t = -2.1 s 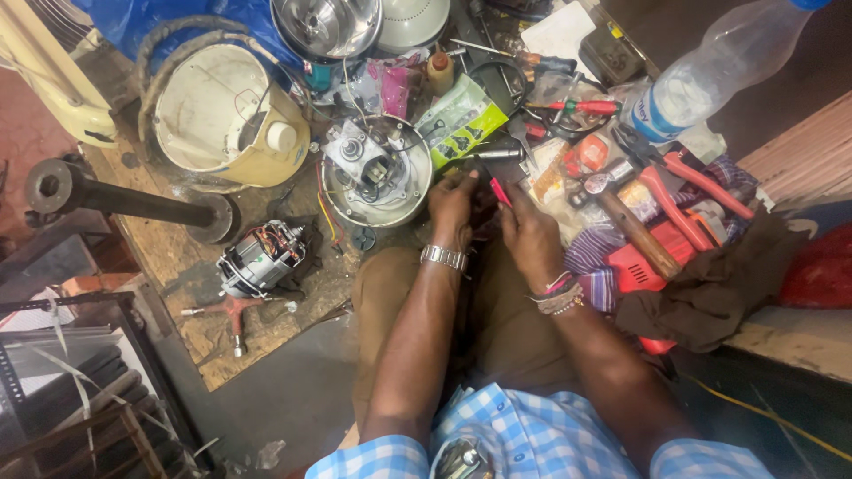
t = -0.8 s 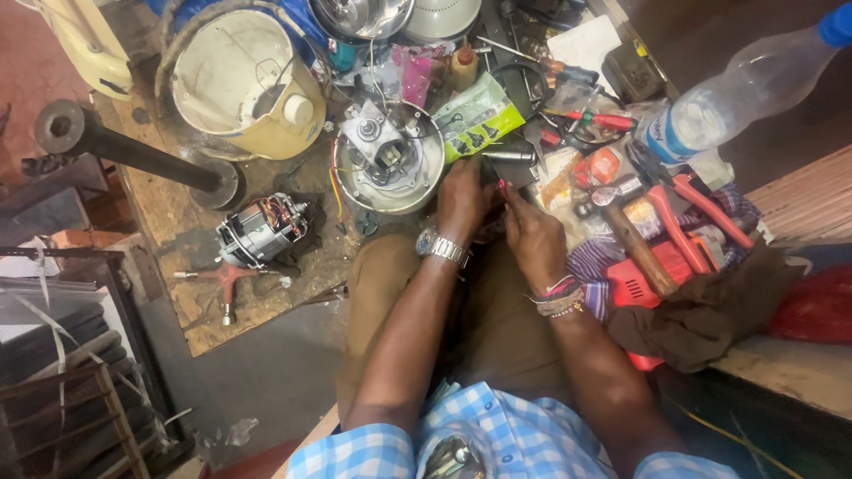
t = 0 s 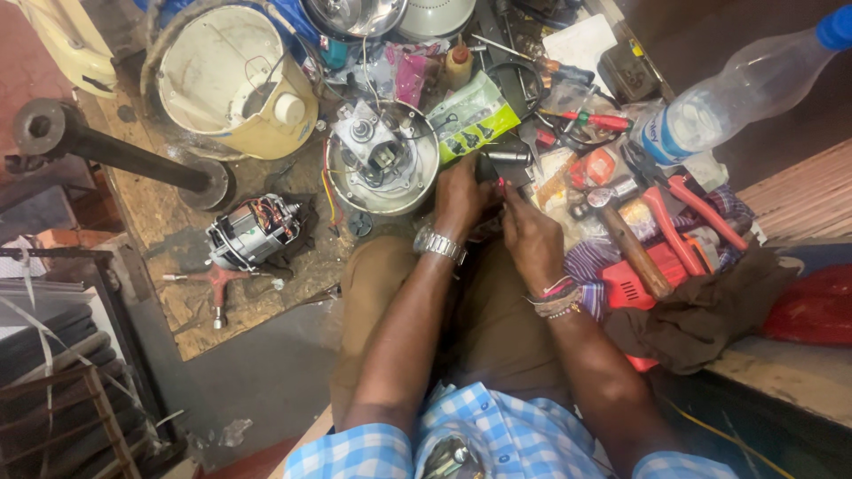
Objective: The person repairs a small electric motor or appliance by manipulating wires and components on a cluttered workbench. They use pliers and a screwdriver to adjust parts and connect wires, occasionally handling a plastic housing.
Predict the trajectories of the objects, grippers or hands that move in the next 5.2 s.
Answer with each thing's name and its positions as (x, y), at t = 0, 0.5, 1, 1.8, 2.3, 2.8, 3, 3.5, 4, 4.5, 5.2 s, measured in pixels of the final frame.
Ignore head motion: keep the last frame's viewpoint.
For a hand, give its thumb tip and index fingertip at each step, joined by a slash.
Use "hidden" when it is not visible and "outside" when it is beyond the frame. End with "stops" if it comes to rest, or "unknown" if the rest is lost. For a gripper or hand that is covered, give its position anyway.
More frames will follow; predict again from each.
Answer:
left hand: (493, 186)/(477, 149) (490, 184)/(480, 150) (490, 183)/(479, 152) (489, 183)/(478, 151) (490, 179)/(477, 150) (487, 177)/(474, 148) (487, 179)/(477, 151) (486, 176)/(473, 148) (487, 178)/(474, 152) (484, 183)/(473, 153) (493, 188)/(466, 165)
right hand: (509, 210)/(509, 182) (508, 207)/(508, 180) (508, 208)/(506, 181) (505, 202)/(499, 181) (506, 195)/(502, 173) (505, 202)/(501, 179) (506, 203)/(502, 180) (502, 195)/(496, 172) stops

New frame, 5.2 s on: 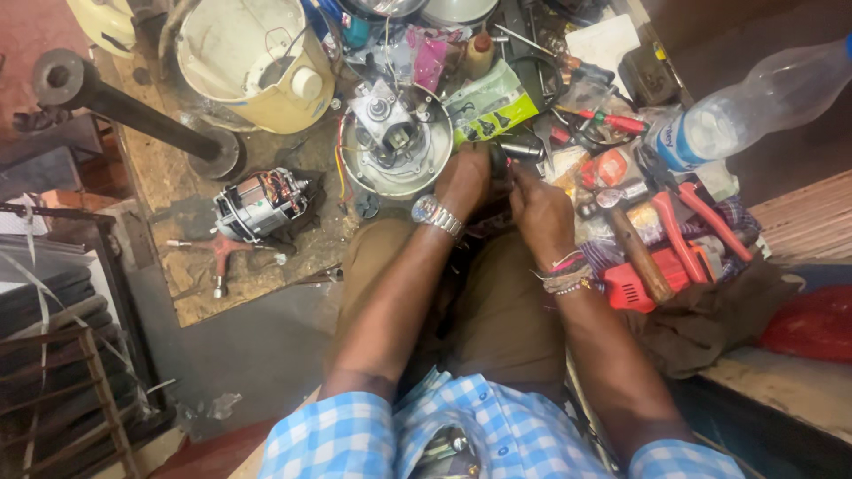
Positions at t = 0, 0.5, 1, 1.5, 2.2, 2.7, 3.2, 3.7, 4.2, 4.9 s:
left hand: (506, 182)/(482, 157) (499, 182)/(484, 154) (500, 181)/(483, 155) (498, 166)/(487, 152) (504, 177)/(483, 152) (498, 176)/(482, 150) stops

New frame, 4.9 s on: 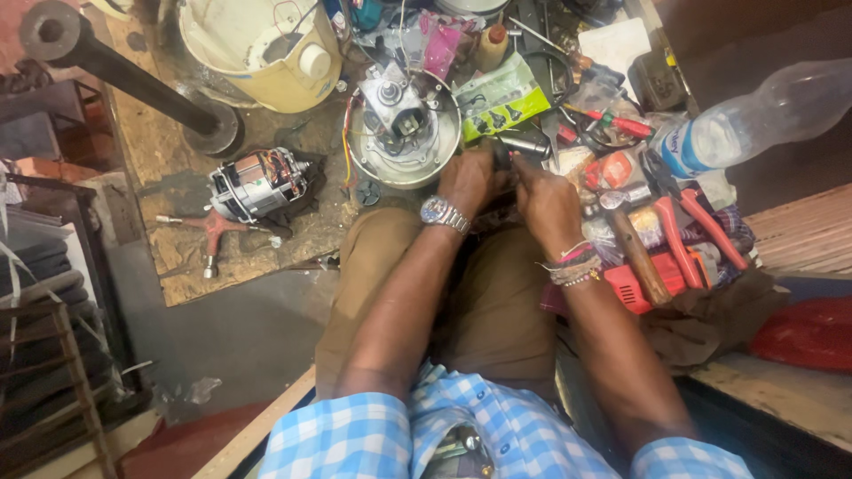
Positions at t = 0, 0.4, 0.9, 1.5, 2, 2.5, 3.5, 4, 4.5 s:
small red-handled tool: (514, 157) (524, 173) (517, 159) (522, 166) (517, 158) stops
right hand: (522, 179)/(515, 154) (532, 194)/(527, 173) (525, 181)/(518, 158) (532, 185)/(525, 167) (520, 175)/(520, 159) (518, 166)/(520, 160) (522, 173)/(523, 168) (523, 179)/(520, 166) (527, 178)/(526, 163)

